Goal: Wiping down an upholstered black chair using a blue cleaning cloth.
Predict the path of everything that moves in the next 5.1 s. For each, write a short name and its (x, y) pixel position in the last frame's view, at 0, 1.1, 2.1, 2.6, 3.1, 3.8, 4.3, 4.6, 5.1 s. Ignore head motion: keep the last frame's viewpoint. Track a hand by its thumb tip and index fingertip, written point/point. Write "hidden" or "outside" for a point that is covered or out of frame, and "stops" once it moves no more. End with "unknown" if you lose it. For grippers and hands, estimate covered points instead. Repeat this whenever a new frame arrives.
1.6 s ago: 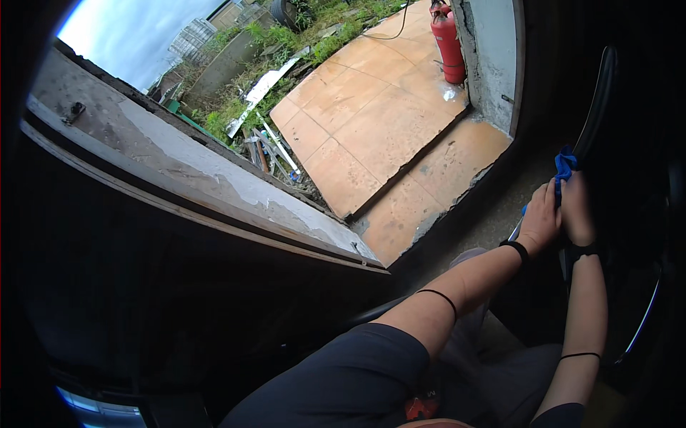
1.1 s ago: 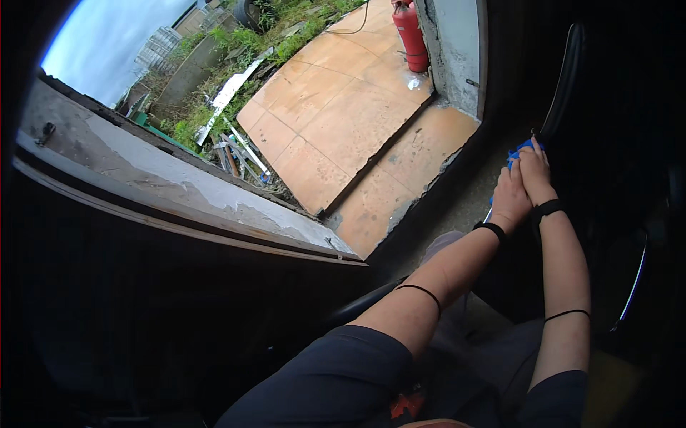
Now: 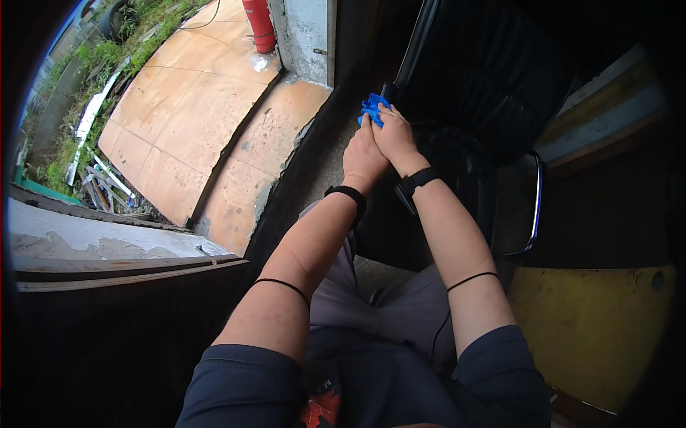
blue cleaning cloth: (372, 111) (379, 123) (361, 123) (366, 118) (358, 127) (370, 118) (361, 114) (375, 114) (370, 107)
right hand: (372, 119)/(376, 111) (383, 124)/(386, 126) (366, 115)/(369, 116) (369, 102)/(373, 105) (362, 117)/(368, 119) (370, 106)/(377, 107) (357, 108)/(365, 107) (366, 88)/(373, 86) (370, 113)/(368, 108)

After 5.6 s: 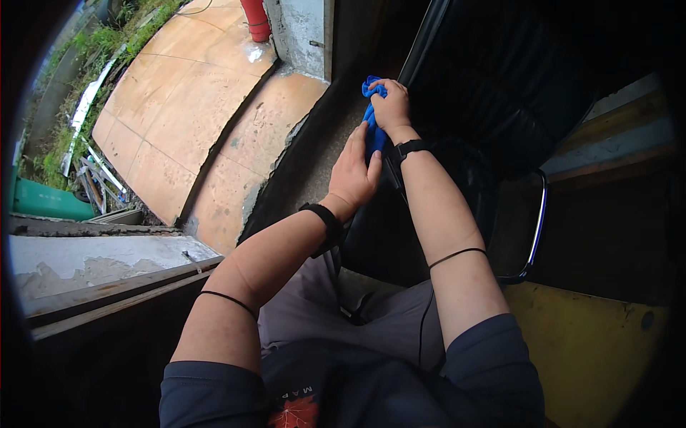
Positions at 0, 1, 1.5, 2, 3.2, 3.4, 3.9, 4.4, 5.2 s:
blue cleaning cloth: (373, 116) (348, 117) (351, 120) (348, 130) (363, 118) (360, 115) (361, 114) (352, 133) (392, 110)
left hand: (377, 154)/(362, 122) (368, 147)/(349, 120) (379, 153)/(357, 122) (383, 153)/(362, 122) (370, 151)/(352, 124) (371, 139)/(349, 117) (367, 143)/(356, 126) (350, 168)/(350, 151) (370, 127)/(368, 134)
right hand: (375, 94)/(370, 90) (348, 115)/(346, 115) (358, 122)/(356, 118) (369, 111)/(364, 105) (354, 131)/(352, 120) (357, 118)/(355, 109) (358, 121)/(356, 112) (347, 145)/(355, 121) (374, 109)/(393, 92)

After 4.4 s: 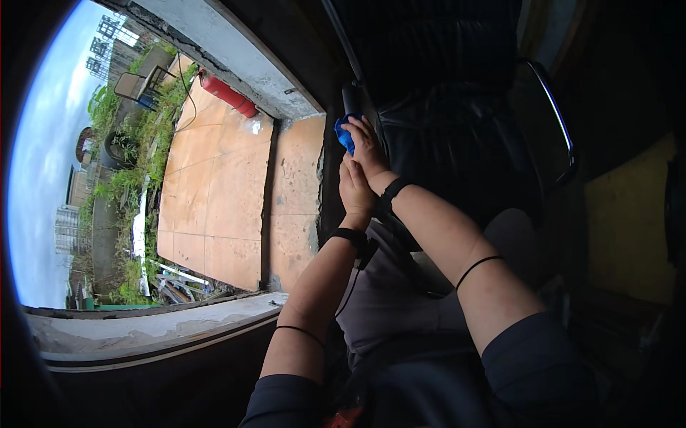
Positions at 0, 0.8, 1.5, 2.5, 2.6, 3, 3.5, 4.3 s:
blue cleaning cloth: (345, 135) (368, 100) (347, 132) (351, 113) (349, 119) (346, 136) (346, 101) (341, 129)
left hand: (354, 160)/(353, 149) (350, 122)/(360, 128) (366, 166)/(354, 156) (375, 145)/(360, 143) (375, 154)/(361, 152) (376, 175)/(364, 177) (370, 131)/(359, 132) (372, 144)/(365, 146)
right hand: (351, 147)/(343, 125) (361, 108)/(366, 86) (359, 138)/(350, 120) (361, 121)/(351, 100) (359, 127)/(349, 104) (352, 143)/(346, 122) (357, 105)/(347, 86) (343, 128)/(342, 126)

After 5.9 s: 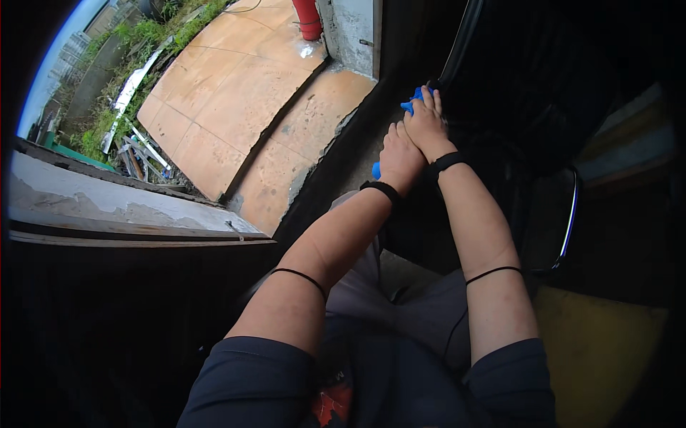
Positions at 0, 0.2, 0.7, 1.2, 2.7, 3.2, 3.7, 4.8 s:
blue cleaning cloth: (408, 109) (418, 106) (435, 95) (436, 104) (424, 92) (422, 100) (418, 112) (419, 115)
left hand: (425, 140)/(403, 119) (431, 136)/(419, 127) (439, 130)/(423, 109) (439, 135)/(418, 105) (437, 131)/(416, 111) (435, 134)/(416, 122) (430, 143)/(412, 134) (435, 135)/(420, 127)
right hand: (409, 112)/(414, 101) (423, 109)/(427, 100) (428, 98)/(440, 86) (516, 366)/(436, 409) (420, 99)/(418, 91) (417, 97)/(415, 101) (412, 108)/(410, 113) (422, 99)/(425, 102)

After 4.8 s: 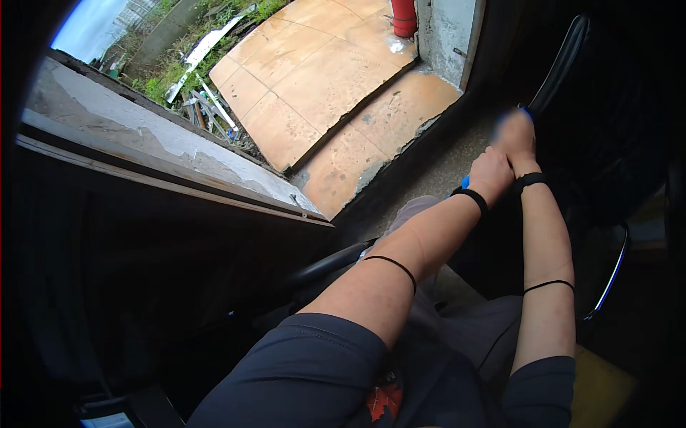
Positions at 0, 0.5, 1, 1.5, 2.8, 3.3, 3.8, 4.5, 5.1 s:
blue cleaning cloth: (498, 135) (504, 130) (513, 123) (493, 129) (505, 115) (496, 128) (494, 135) (506, 103) (504, 123)
left hand: (511, 158)/(497, 147) (502, 165)/(489, 148) (517, 154)/(504, 137) (507, 156)/(495, 144) (513, 139)/(504, 130) (503, 156)/(493, 146) (502, 168)/(490, 153) (512, 147)/(496, 137) (497, 177)/(484, 155)
right hand: (503, 120)/(504, 123) (503, 125)/(518, 116) (512, 114)/(524, 98) (502, 123)/(503, 122) (513, 107)/(508, 105) (501, 126)/(499, 127) (503, 130)/(499, 131) (506, 111)/(501, 110) (483, 131)/(479, 132)

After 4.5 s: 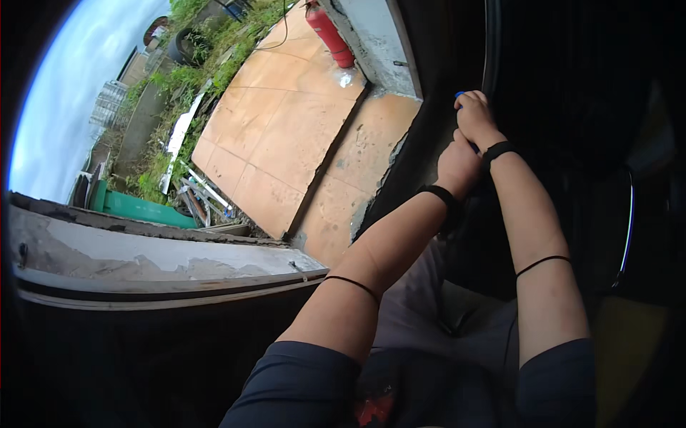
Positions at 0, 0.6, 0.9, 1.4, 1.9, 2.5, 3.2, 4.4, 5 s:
blue cleaning cloth: (460, 101) (464, 123) (454, 120) (457, 119) (462, 103) (465, 129) (472, 145) (472, 134) (465, 135)
left hand: (481, 146)/(462, 141) (476, 183)/(456, 165) (476, 177)/(452, 163) (481, 145)/(462, 137) (482, 138)/(464, 129) (480, 165)/(459, 154) (479, 161)/(457, 128) (479, 165)/(456, 139) (480, 158)/(460, 137)
right hand: (464, 108)/(459, 108) (446, 141)/(443, 143) (452, 134)/(447, 122) (464, 109)/(460, 91) (469, 98)/(466, 89) (462, 126)/(459, 125) (467, 107)/(464, 101) (470, 111)/(469, 95) (469, 108)/(469, 101)

